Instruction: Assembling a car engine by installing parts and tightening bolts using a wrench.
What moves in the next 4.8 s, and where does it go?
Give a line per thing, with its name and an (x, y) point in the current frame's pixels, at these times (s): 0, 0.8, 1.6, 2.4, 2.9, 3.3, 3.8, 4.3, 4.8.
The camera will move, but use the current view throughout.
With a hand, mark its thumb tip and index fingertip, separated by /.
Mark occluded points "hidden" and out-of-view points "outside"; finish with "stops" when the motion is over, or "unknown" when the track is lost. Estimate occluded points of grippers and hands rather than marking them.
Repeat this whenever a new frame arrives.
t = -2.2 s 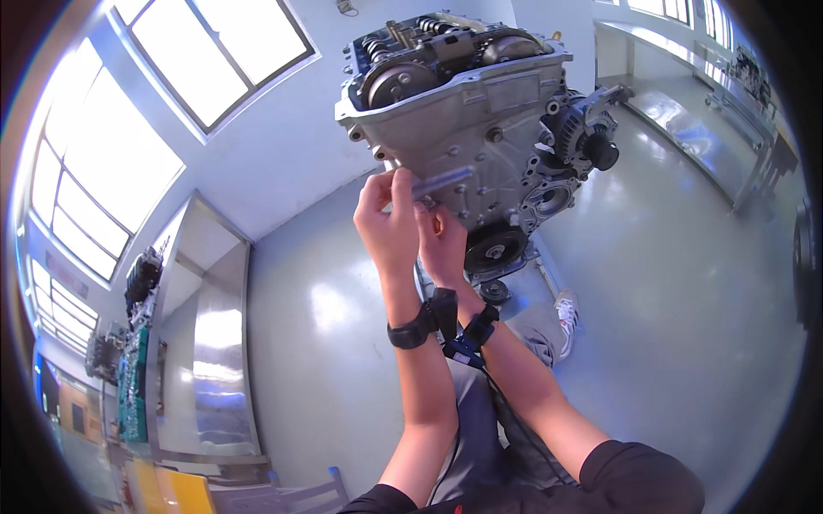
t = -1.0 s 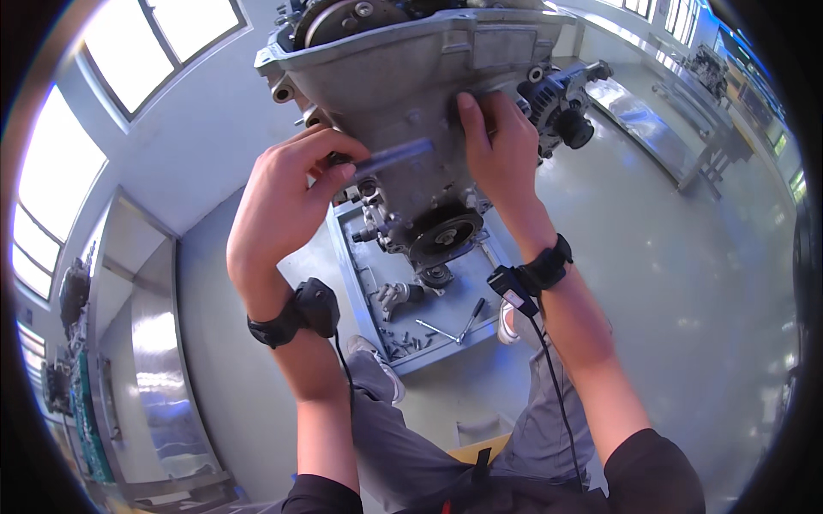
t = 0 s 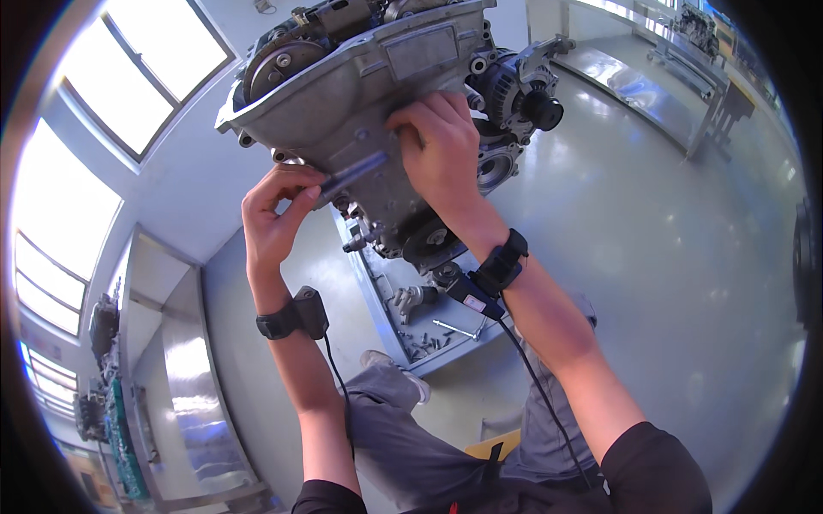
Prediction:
dark hex-head bolt: (293, 193) hidden hidden hidden hidden hidden (301, 183) (313, 184) (334, 186)
dark hex-head bolt: (408, 125) hidden hidden hidden hidden hidden (442, 92) (423, 115) (436, 108)
left hand: (313, 188)/(314, 178) (494, 463)/(511, 452) outside outside (391, 506)/(390, 503) (283, 346)/(292, 334) (290, 162)/(286, 151) (324, 172)/(322, 168) (339, 170)/(336, 166)
right hand: (408, 123)/(397, 120) (638, 232)/(633, 209) outside outside (634, 406)/(635, 416) unknown

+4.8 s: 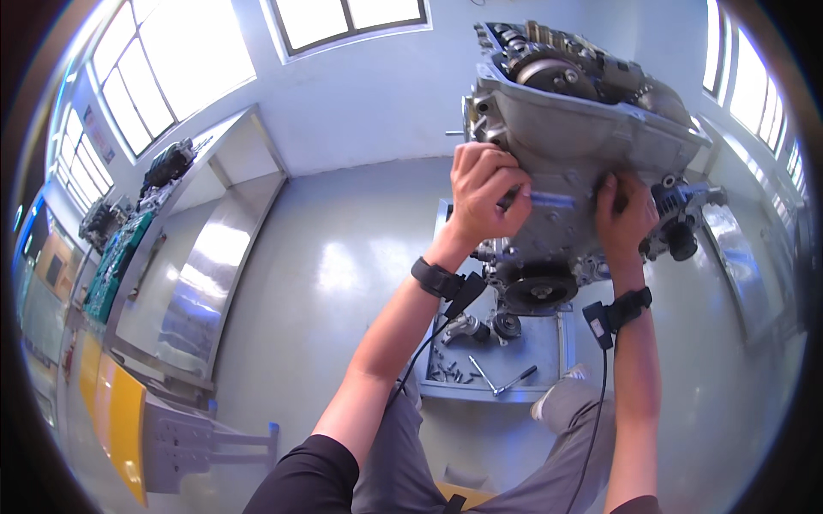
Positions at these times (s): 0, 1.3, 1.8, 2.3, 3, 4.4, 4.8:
dark hex-head bolt: (508, 195) (490, 171) (496, 170) (499, 170) stops
left hand: (520, 185)/(523, 181) (504, 180)/(490, 169) (507, 182)/(492, 171) (518, 180)/(493, 168) (508, 180)/(493, 177) (515, 187)/(472, 199) (517, 179)/(471, 191)
right hand: (606, 176)/(614, 174) (602, 168)/(614, 170) (603, 168)/(618, 168) (605, 165)/(617, 169) (601, 168)/(614, 170) (611, 169)/(632, 169) (612, 168)/(631, 171)

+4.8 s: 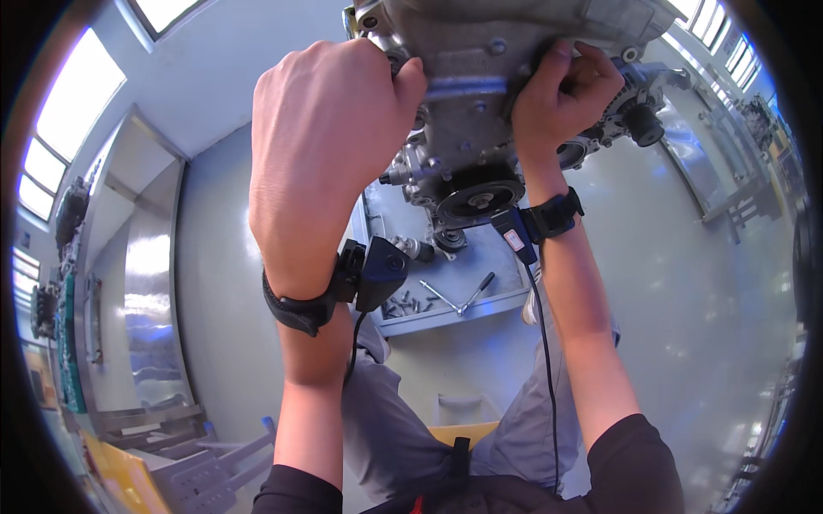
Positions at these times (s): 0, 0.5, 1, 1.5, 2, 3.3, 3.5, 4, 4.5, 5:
dark hex-head bolt: (395, 66) (386, 74) (387, 69) (379, 72) (379, 71) (368, 70) stops
dark hex-head bolt: (571, 54) (564, 54) (560, 51) (554, 51) stops
left hand: (416, 70)/(354, 103) (408, 81)/(350, 114) (408, 78)/(354, 114) (401, 78)/(354, 110) (400, 75)/(352, 104) (390, 70)/(344, 105) stops
right hand: (551, 42)/(576, 45) (544, 41)/(567, 43) (543, 40)/(554, 45) (538, 38)/(556, 43) (541, 36)/(569, 42) (534, 35)/(554, 38) (538, 39)/(566, 41) (539, 43)/(555, 40) (542, 42)/(572, 33) (545, 40)/(589, 27)

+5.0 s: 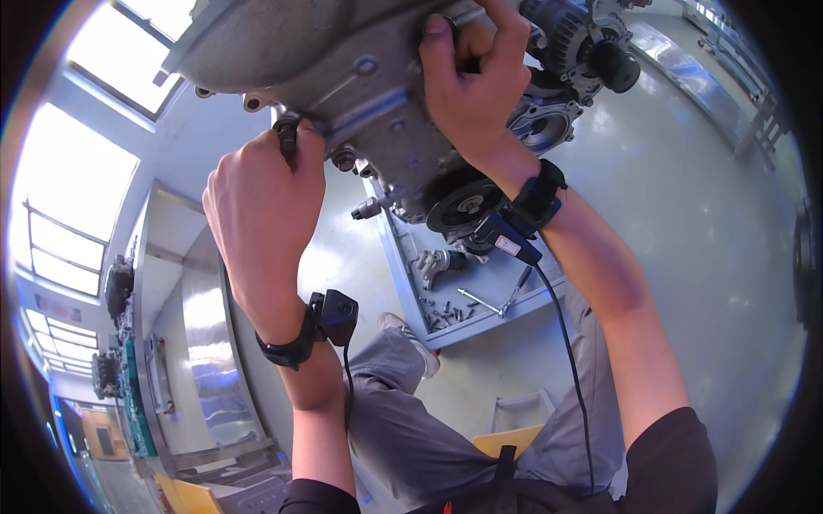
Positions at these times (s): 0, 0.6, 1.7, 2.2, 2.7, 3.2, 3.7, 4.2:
right hand: (439, 23)/outside (439, 31)/outside (433, 31)/(458, 6) (433, 28)/(458, 12) (432, 24)/(448, 24) (431, 31)/(459, 16) (431, 26)/(454, 18) (429, 33)/(462, 4)

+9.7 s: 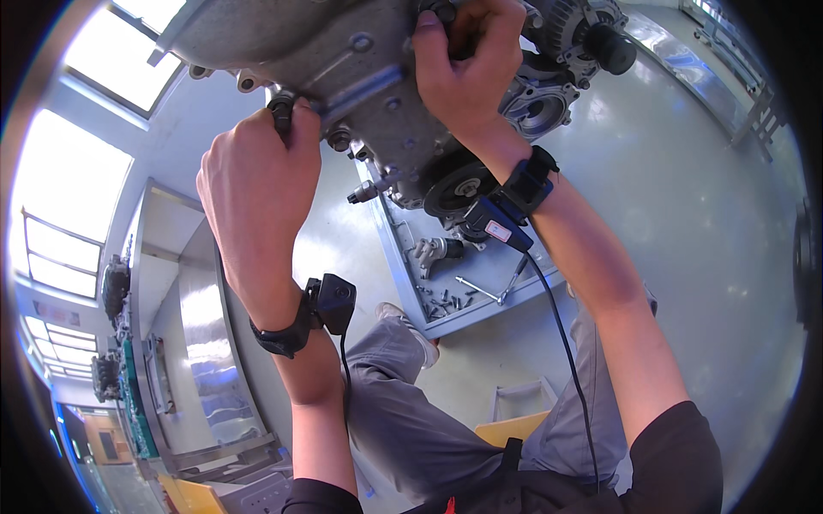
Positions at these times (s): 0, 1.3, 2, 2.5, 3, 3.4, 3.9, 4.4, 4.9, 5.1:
dark hex-head bolt: (282, 113) (284, 114) (294, 113) (296, 114) (296, 115) (295, 105) (296, 102) (292, 107) stops
dark hex-head bolt: (440, 13) (445, 10) (454, 16) (457, 1) (470, 12) (458, 8) (448, 19) (457, 13) (450, 20) (447, 14)
left hand: (299, 105)/(278, 141) (301, 103)/(281, 146) (317, 106)/(286, 155) (316, 108)/(288, 159) (312, 111)/(287, 150) (309, 105)/(287, 148) (308, 105)/(292, 152) (304, 105)/(285, 151) (308, 108)/(285, 151) (306, 108)/(285, 159)
right hand: (430, 9)/outside (429, 10)/outside (437, 13)/(456, 5) (435, 3)/(459, 5) (454, 17)/(498, 38) (450, 16)/(471, 7) (442, 18)/(450, 10) (445, 16)/(471, 12) (441, 21)/(455, 15) (442, 18)/(451, 9)

